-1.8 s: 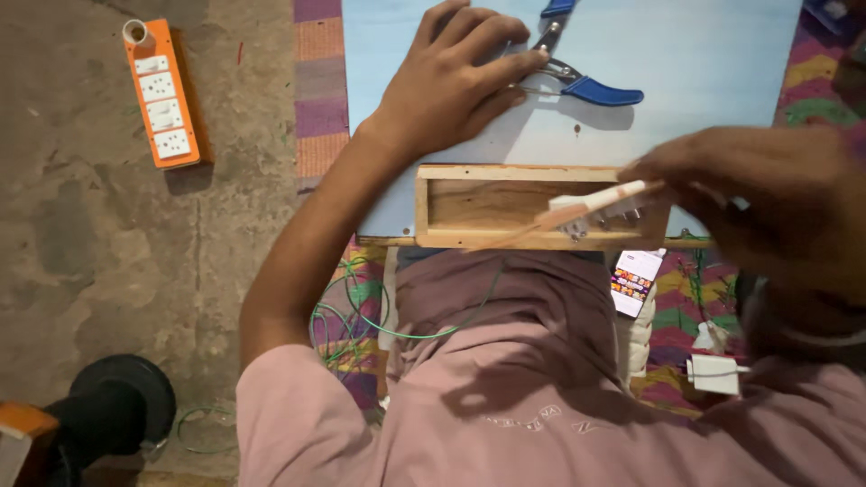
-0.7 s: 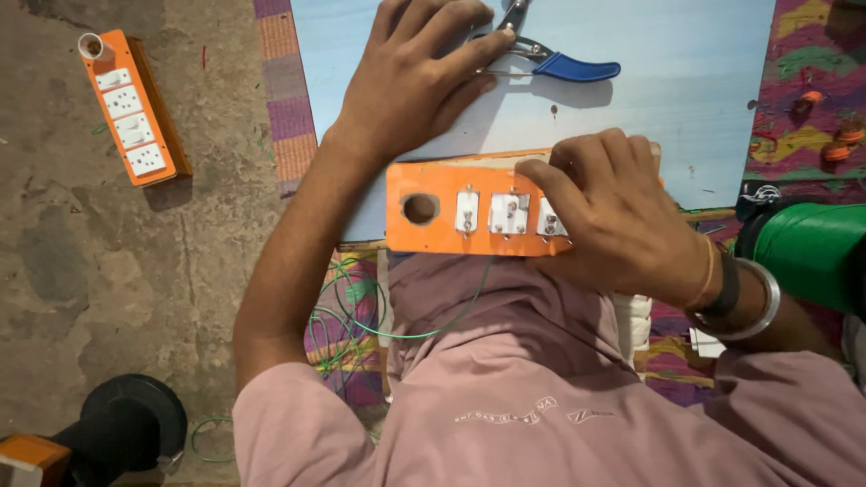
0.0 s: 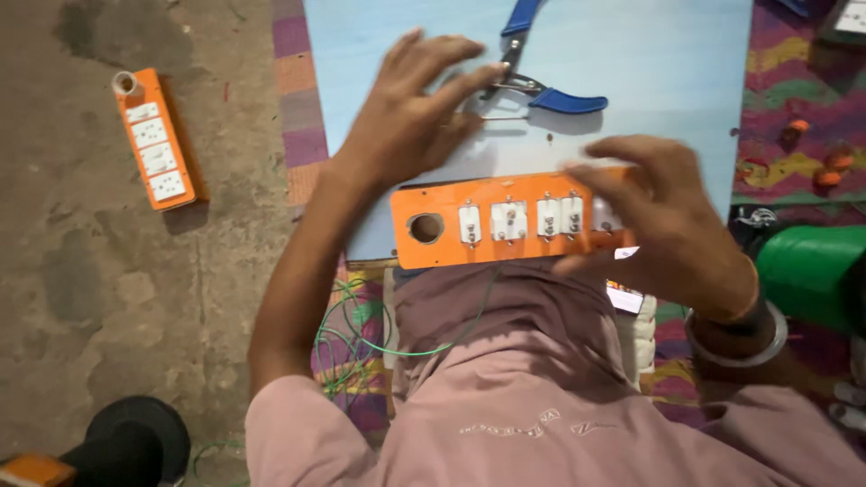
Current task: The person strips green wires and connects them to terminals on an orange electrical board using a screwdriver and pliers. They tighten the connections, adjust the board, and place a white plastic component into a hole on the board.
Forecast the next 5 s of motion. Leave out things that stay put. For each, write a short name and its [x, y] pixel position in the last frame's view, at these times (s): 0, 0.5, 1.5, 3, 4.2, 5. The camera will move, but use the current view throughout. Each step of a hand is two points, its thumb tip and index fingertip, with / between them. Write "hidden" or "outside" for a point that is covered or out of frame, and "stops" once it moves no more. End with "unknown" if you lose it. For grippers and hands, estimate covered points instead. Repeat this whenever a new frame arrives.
left hand: [471, 115]/[487, 67] [495, 254]/[505, 235] [585, 239]/[596, 223] [555, 227]/[537, 196] [532, 230]/[525, 194] [514, 269]/[509, 235]
right hand: [568, 259]/[587, 173] [516, 243]/[523, 233] [614, 231]/[620, 218] [860, 120]/outside outside outside

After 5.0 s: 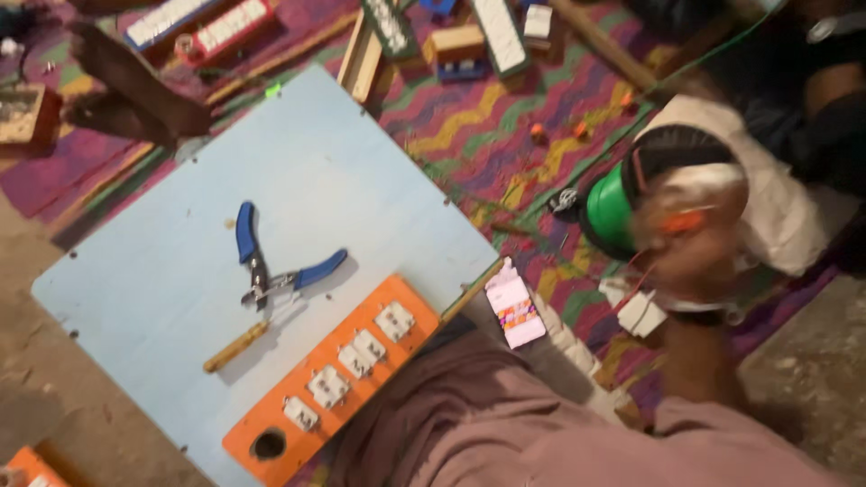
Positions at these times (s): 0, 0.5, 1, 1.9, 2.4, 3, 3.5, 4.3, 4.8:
orange switchboard panel with white sockets: [334, 379] [334, 379] [334, 379] [334, 379] [334, 379] [357, 356] [363, 355] [366, 349] [349, 346]
orange bulb holder base: [683, 222] [572, 312] [451, 411] [357, 417] [333, 454] [275, 441] [281, 428] [301, 411] [272, 423]
white plastic bulb holder collar: [704, 181] [410, 453] [415, 428] outside hidden hidden hidden [452, 222] [400, 254]
left hand: [374, 410]/[341, 393] [424, 457]/[389, 431] [431, 443]/[393, 436] outside/[296, 482] [362, 454]/[306, 457] [337, 437]/[244, 415] [333, 450]/[245, 425] [313, 419]/[241, 418] [279, 431]/[222, 421]
right hand: [661, 186]/[669, 171] [412, 451]/[385, 421] [435, 438]/[394, 401] [345, 391]/[303, 389] [358, 470]/[320, 445] [290, 446]/[261, 436] [283, 449]/[284, 423] [443, 226]/[444, 210] [393, 266]/[393, 229]

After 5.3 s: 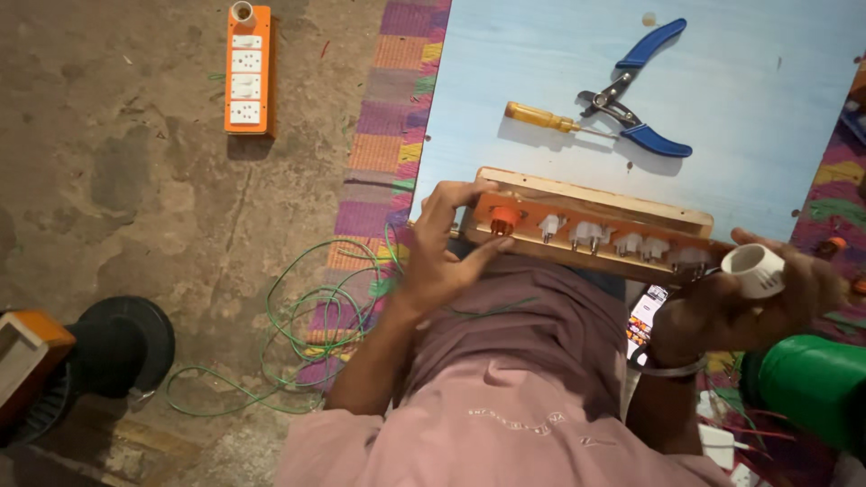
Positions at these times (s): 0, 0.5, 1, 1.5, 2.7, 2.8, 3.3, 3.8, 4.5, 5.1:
orange switchboard panel with white sockets: [598, 235] [596, 269] [603, 277] [603, 272] [561, 273] [556, 278] [551, 275] [547, 270] [535, 268] [566, 254]
orange bulb holder base: [503, 219] [498, 239] hidden hidden hidden hidden hidden hidden hidden hidden
white plastic bulb holder collar: [754, 271] [556, 207] [503, 233] [505, 231] [487, 238] [476, 244] [476, 227] [480, 234] [473, 217] [483, 214]
left hand: [507, 241]/[487, 186] [478, 250]/[477, 248] [486, 258]/[452, 217] [489, 254]/[457, 213] [466, 256]/[453, 250] [457, 248]/[445, 239] [472, 260]/[441, 247] [464, 263]/[437, 242] [465, 256]/[434, 234] [473, 261]/[439, 216]
right hand: [744, 284]/[758, 245] [596, 226]/[545, 184] [514, 248]/[497, 227] [481, 206]/[525, 203] [485, 246]/[492, 233] [473, 239]/[502, 228] [462, 232]/[503, 223] [476, 235]/[491, 219] [486, 239]/[504, 214] [711, 291]/[720, 265]

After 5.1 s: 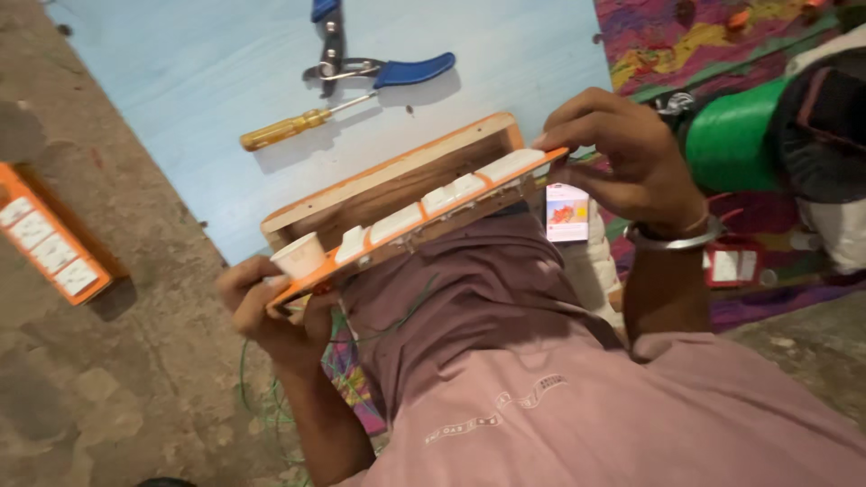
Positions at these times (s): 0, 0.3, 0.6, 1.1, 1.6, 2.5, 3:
orange switchboard panel with white sockets: [417, 223] [412, 188] [416, 195] [420, 182] [422, 183] [419, 182] [412, 189]
orange bulb holder base: hidden [301, 252] [312, 241] stops
left hand: [340, 291]/[272, 280] [328, 256]/[242, 220] [327, 238]/[258, 208] [329, 233]/[277, 197] [339, 231]/[271, 196] [257, 284]/[254, 288] [380, 305]/[357, 288]
right hand: [556, 172]/[548, 141] [545, 127]/[544, 97] [526, 123]/[517, 96] [532, 91]/[521, 82] [539, 98]/[528, 74] [470, 160]/[449, 129] [537, 139]/[542, 122]

